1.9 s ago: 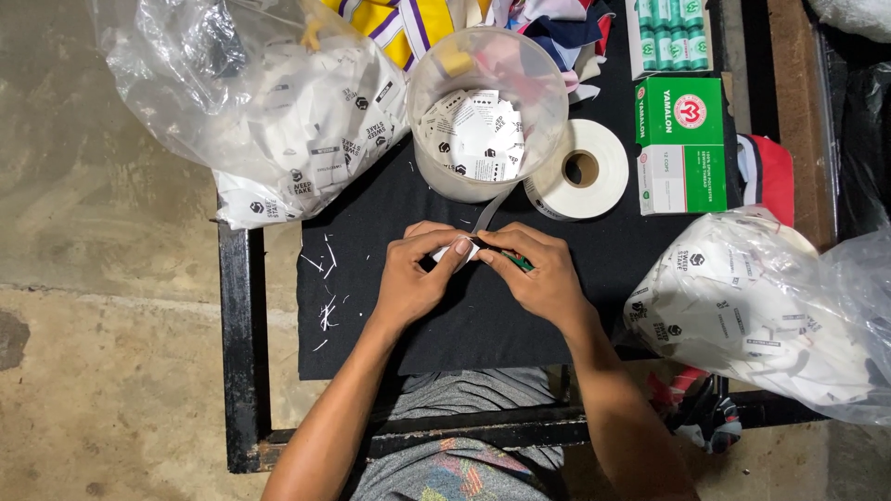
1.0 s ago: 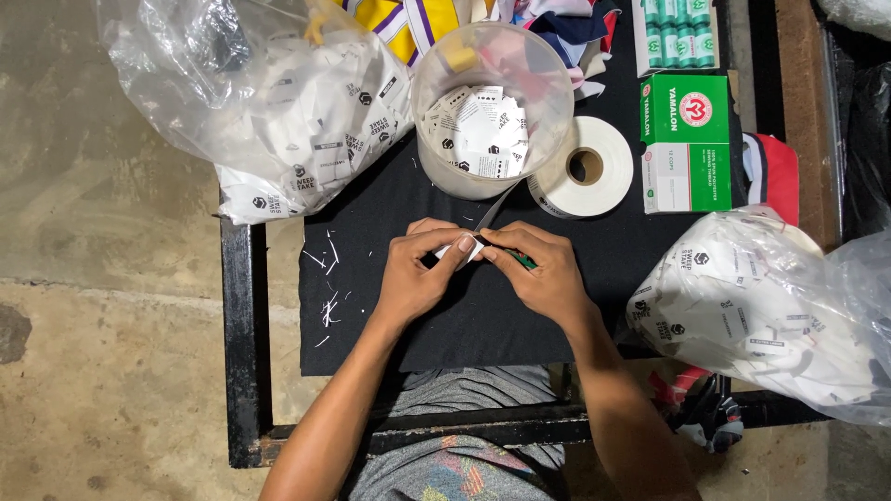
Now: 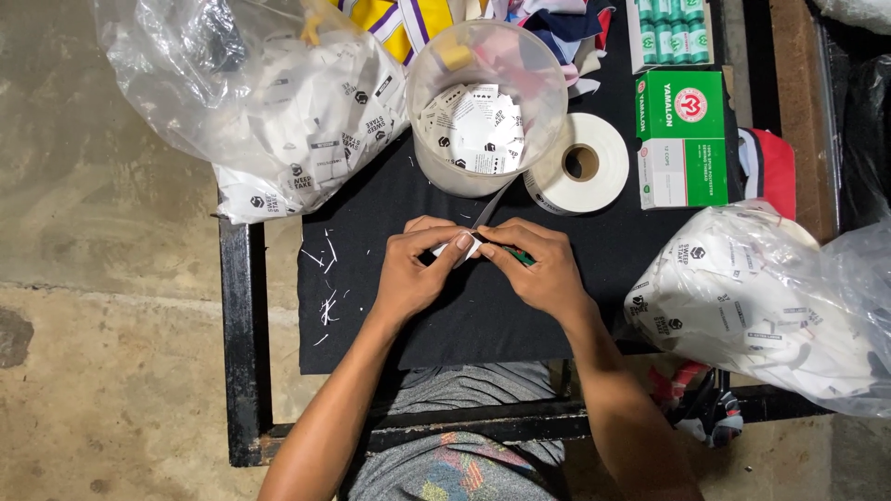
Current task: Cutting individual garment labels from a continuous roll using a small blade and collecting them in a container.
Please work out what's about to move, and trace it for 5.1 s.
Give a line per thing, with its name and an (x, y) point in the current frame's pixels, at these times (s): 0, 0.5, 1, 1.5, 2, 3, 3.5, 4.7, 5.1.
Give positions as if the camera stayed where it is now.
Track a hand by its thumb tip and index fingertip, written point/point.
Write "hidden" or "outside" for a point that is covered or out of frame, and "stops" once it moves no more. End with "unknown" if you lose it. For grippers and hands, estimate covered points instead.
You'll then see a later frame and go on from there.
left hand: (467, 240)/(473, 234) (467, 240)/(473, 232) (466, 240)/(471, 234) (468, 240)/(474, 236) (466, 242)/(472, 238) (476, 246)/(483, 243) (477, 247)/(485, 247) (478, 254)/(479, 260) (479, 259)/(477, 266)

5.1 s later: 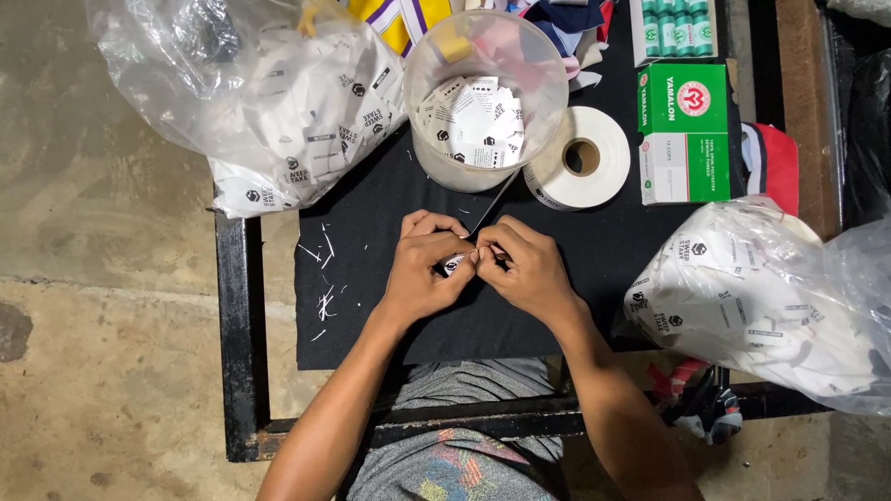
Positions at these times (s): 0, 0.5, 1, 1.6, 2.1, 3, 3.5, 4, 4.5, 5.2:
red and green thread snips: (501, 257) (499, 259) (507, 256) (507, 254) (501, 253) (506, 247) (506, 249) (507, 249) (510, 251) (508, 234)
left hand: (478, 255)/(475, 262) (470, 265)/(461, 275) (474, 257)/(473, 264) (478, 253)/(477, 259) (476, 247)/(475, 263) (464, 230)/(474, 226) (463, 233)/(472, 229) (463, 234)/(473, 232) (465, 234)/(475, 232) (474, 241)/(477, 222)
right hand: (478, 241)/(475, 243) (482, 243)/(477, 249) (485, 244)/(470, 246) (482, 245)/(473, 247) (485, 239)/(484, 250) (484, 239)/(470, 211) (480, 236)/(467, 215) (481, 235)/(466, 218) (481, 234)/(468, 217) (506, 227)/(482, 217)

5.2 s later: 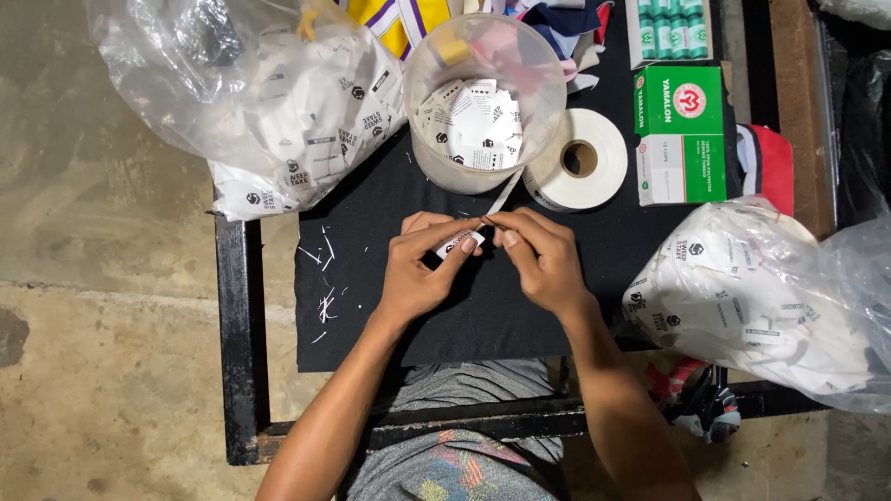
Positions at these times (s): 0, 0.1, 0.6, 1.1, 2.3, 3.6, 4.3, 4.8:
red and green thread snips: (510, 234) (511, 228) (538, 229) (536, 235) (526, 254) stops
white printed label strip on a roll: (496, 206) (493, 210) (488, 230) (498, 240) (478, 237) (484, 230) stops
left hand: (476, 241)/(479, 222) (470, 244)/(479, 232) (469, 244)/(469, 229) (490, 255)/(467, 257) (477, 266)/(484, 237) (486, 264)/(491, 240) stops
right hand: (508, 227)/(484, 218) (523, 223)/(497, 226) (515, 213)/(511, 223) (504, 222)/(511, 239) (511, 257)/(488, 252) (505, 251)/(482, 245) stops

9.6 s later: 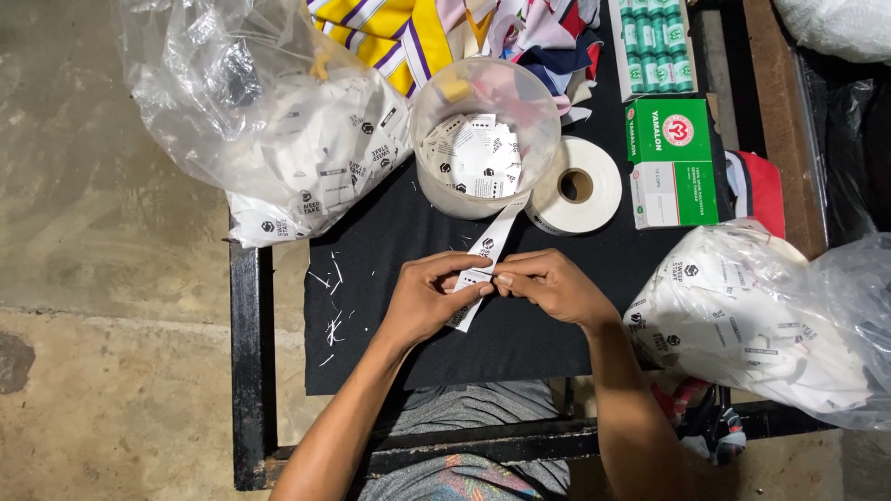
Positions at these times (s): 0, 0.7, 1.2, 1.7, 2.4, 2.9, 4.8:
red and green thread snips: (518, 277) (517, 278) (516, 277) (515, 277) (516, 277) (543, 275) (522, 273)
left hand: (487, 290)/(490, 260) (489, 292)/(489, 260) (487, 295)/(489, 263) (485, 294)/(486, 262) (490, 293)/(491, 252) (476, 302)/(478, 241) (454, 258)/(454, 255)
right hand: (501, 275)/(477, 270) (496, 276)/(477, 280) (497, 278)/(475, 268) (495, 278)/(476, 275) (495, 275)/(481, 287) (523, 285)/(508, 265) (357, 487)/(370, 465)

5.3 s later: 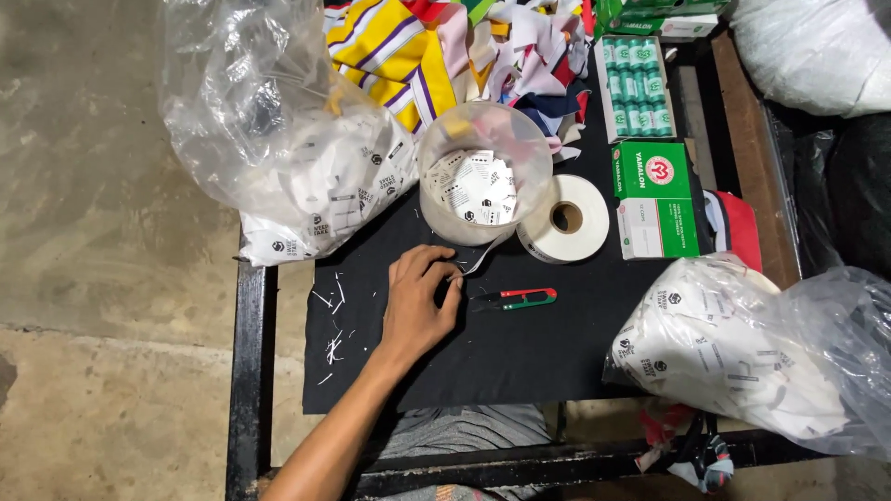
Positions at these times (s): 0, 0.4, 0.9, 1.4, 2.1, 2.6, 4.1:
white printed label strip on a roll: (479, 260) (477, 258) (476, 259) (493, 275) (494, 286) (489, 273) (508, 245)
cut white garment label: hidden hidden hidden hidden (463, 338) (457, 315) (480, 292)
left hand: (458, 281)/(458, 280) (456, 281)/(456, 281) (452, 286)/(450, 287) (469, 311)/(463, 320) (466, 348)/(458, 344) (455, 324)/(448, 322) (453, 284)/(460, 271)

